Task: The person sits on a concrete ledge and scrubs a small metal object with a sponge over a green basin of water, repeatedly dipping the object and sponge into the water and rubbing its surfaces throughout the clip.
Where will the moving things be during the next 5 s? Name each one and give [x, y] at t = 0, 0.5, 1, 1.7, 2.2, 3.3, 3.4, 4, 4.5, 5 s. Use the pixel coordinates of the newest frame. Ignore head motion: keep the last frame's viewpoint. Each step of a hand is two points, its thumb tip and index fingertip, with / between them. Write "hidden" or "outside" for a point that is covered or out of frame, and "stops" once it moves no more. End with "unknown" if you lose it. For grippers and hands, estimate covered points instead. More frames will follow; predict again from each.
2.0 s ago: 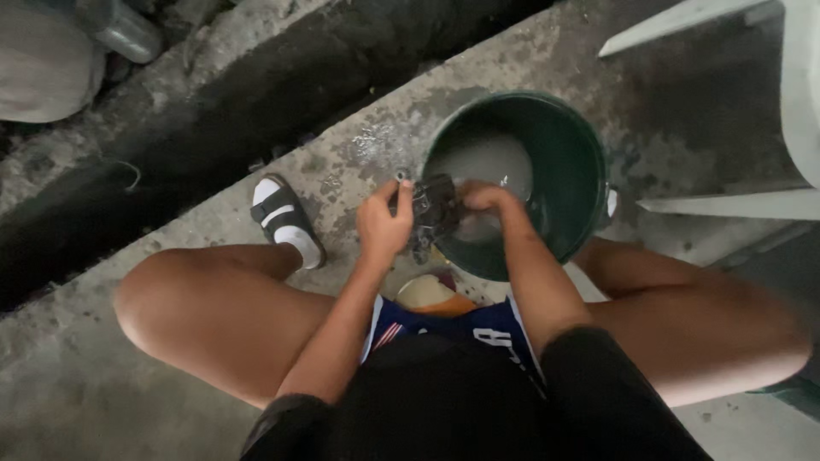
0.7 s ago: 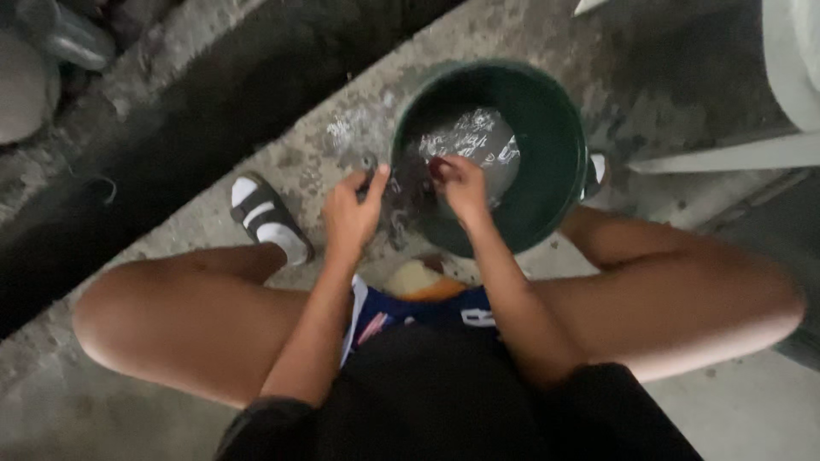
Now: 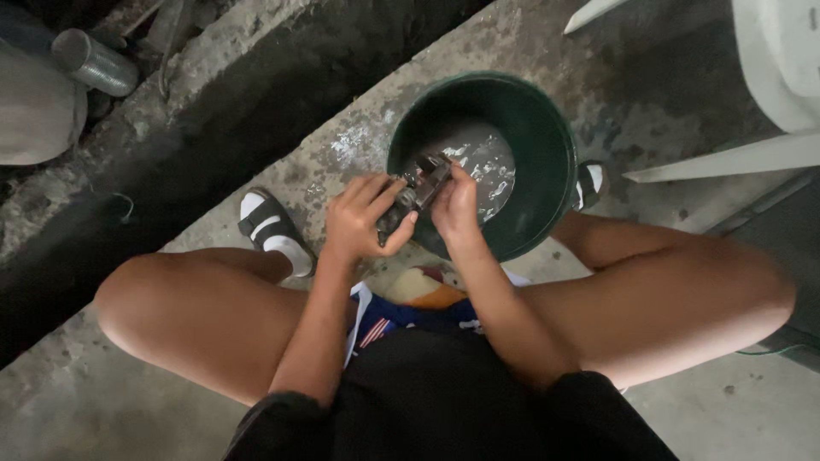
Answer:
dark metal brake caliper: [413, 196] [403, 209] [395, 211] [393, 201] [420, 206] [404, 207] [400, 212] [392, 224] [395, 213] [399, 209]
small reddish-brown scrubbing pad: hidden hidden hidden [472, 153] [440, 190] [438, 163] [437, 162] [421, 164] [439, 151] [442, 162]
left hand: [409, 208]/[398, 180] [393, 221]/[359, 173] [366, 204]/[344, 178] [367, 197]/[351, 173] [398, 201]/[384, 176] [396, 232]/[367, 185] [371, 212]/[364, 185] [369, 213]/[375, 199] [370, 210]/[382, 209] [359, 215]/[373, 211]
right hand: [451, 163]/[438, 153] [461, 181]/[454, 176] [455, 180]/[444, 175] [477, 139]/[471, 141] [435, 183]/[428, 186] [445, 158]/[438, 152] [442, 156]/[435, 152] [426, 157]/[417, 154] [445, 140]/[436, 134] [446, 194]/[442, 191]

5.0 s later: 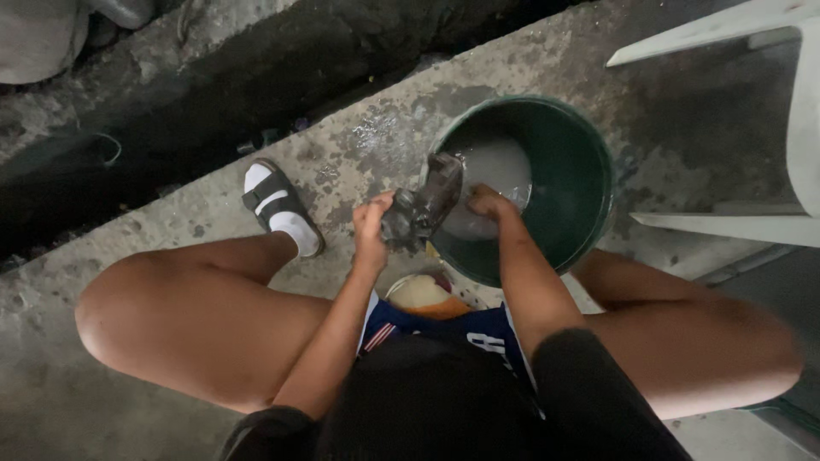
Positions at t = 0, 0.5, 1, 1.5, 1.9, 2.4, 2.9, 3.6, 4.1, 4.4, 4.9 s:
dark metal brake caliper: [422, 205] [438, 218] [426, 234] [421, 223] [432, 225] [429, 230] [422, 230] stops
small reddish-brown scrubbing pad: [481, 169] [485, 182] [499, 173] [510, 165] hidden hidden hidden hidden hidden hidden hidden
left hand: [380, 204]/[394, 202] [413, 228]/[415, 207] [386, 235]/[411, 217] [384, 218]/[410, 208] [396, 222]/[419, 211] [396, 225]/[418, 211] [391, 221]/[415, 210] stops
right hand: [465, 195]/[460, 191] [487, 186]/[478, 173] [481, 204]/[472, 189] [509, 163]/[508, 158] [468, 189]/[454, 174] [464, 232]/[451, 220] [476, 231]/[462, 216] [477, 227]/[457, 212] [485, 220]/[465, 206] [476, 220]/[462, 207] [476, 214]/[462, 205]

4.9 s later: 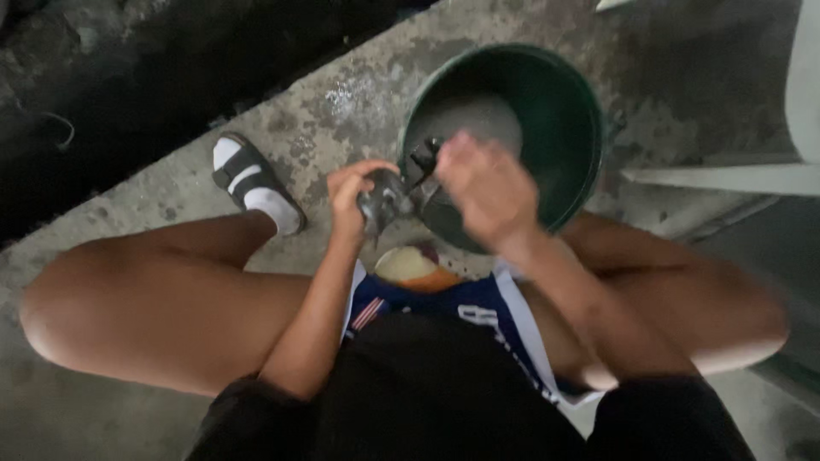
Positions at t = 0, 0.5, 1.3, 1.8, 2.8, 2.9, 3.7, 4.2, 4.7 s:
right hand: [457, 175]/[441, 165] [451, 175]/[435, 165] [437, 200]/[425, 192] [434, 208]/[418, 196] [424, 209]/[425, 186] [425, 209]/[419, 195] [430, 214]/[432, 202] stops

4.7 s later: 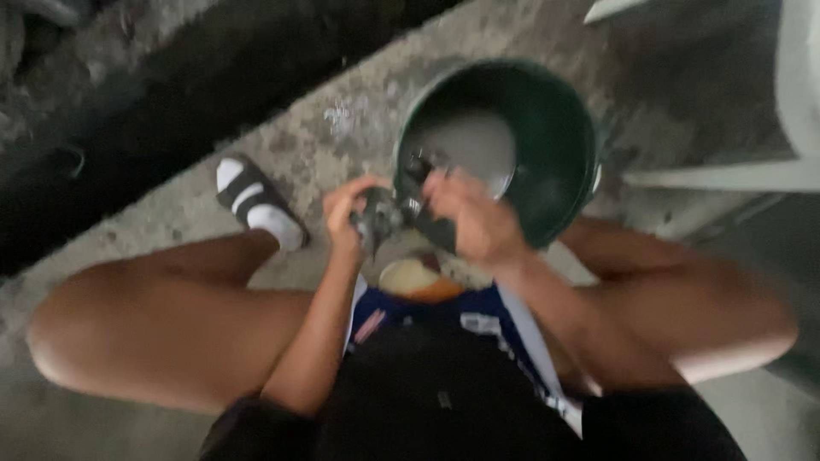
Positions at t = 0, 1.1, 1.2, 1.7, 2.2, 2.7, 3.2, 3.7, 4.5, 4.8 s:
right hand: [429, 227]/[430, 213] [428, 220]/[431, 208] [433, 219]/[428, 210] [441, 212]/[428, 208] [441, 208]/[428, 207] [428, 213]/[425, 205] [426, 217]/[425, 197] [431, 220]/[428, 206] stops

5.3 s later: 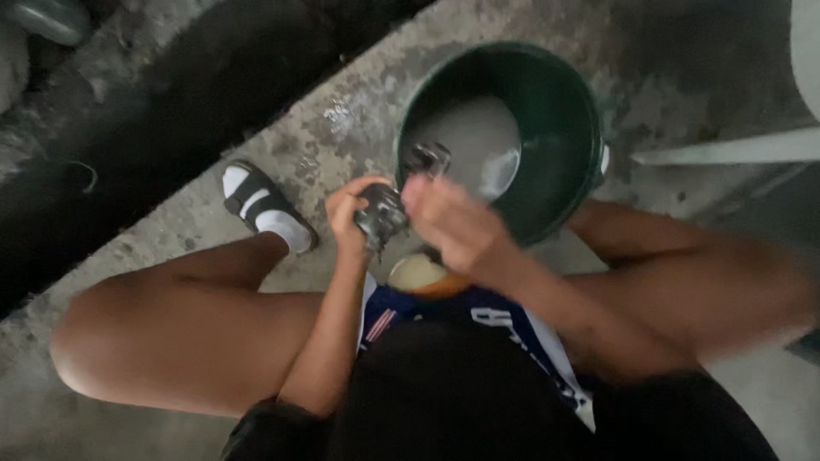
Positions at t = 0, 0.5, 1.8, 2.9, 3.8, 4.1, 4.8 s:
right hand: [419, 212]/[418, 196] [439, 197]/[425, 184] [446, 214]/[424, 192] [488, 146]/[475, 140] [480, 116]/[470, 113] [447, 205]/[409, 196] [457, 191]/[431, 173]

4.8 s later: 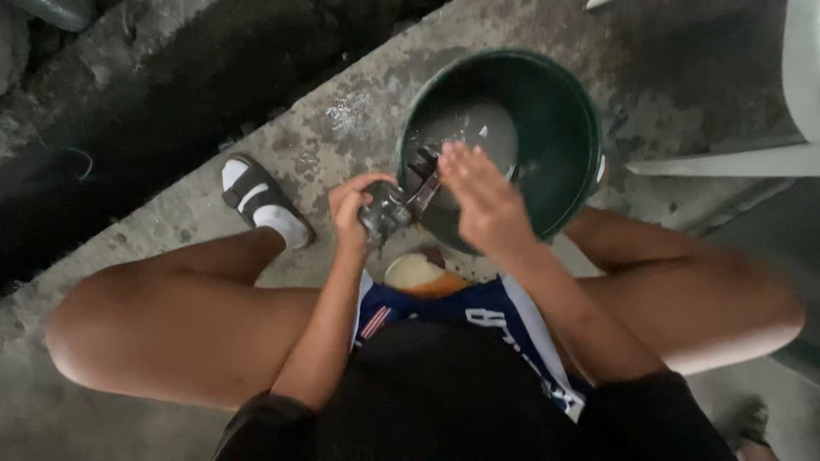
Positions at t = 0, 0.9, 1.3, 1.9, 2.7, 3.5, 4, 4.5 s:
small reddish-brown scrubbing pad: hidden hidden hidden [482, 176] [482, 174] [472, 163] [467, 166] [462, 169]
right hand: [454, 193]/[430, 174] [462, 186]/[432, 166] [442, 205]/[410, 198] [492, 159]/[480, 158] [483, 168]/[475, 163] [486, 163]/[486, 156] [479, 163]/[480, 156] [463, 169]/[465, 158]

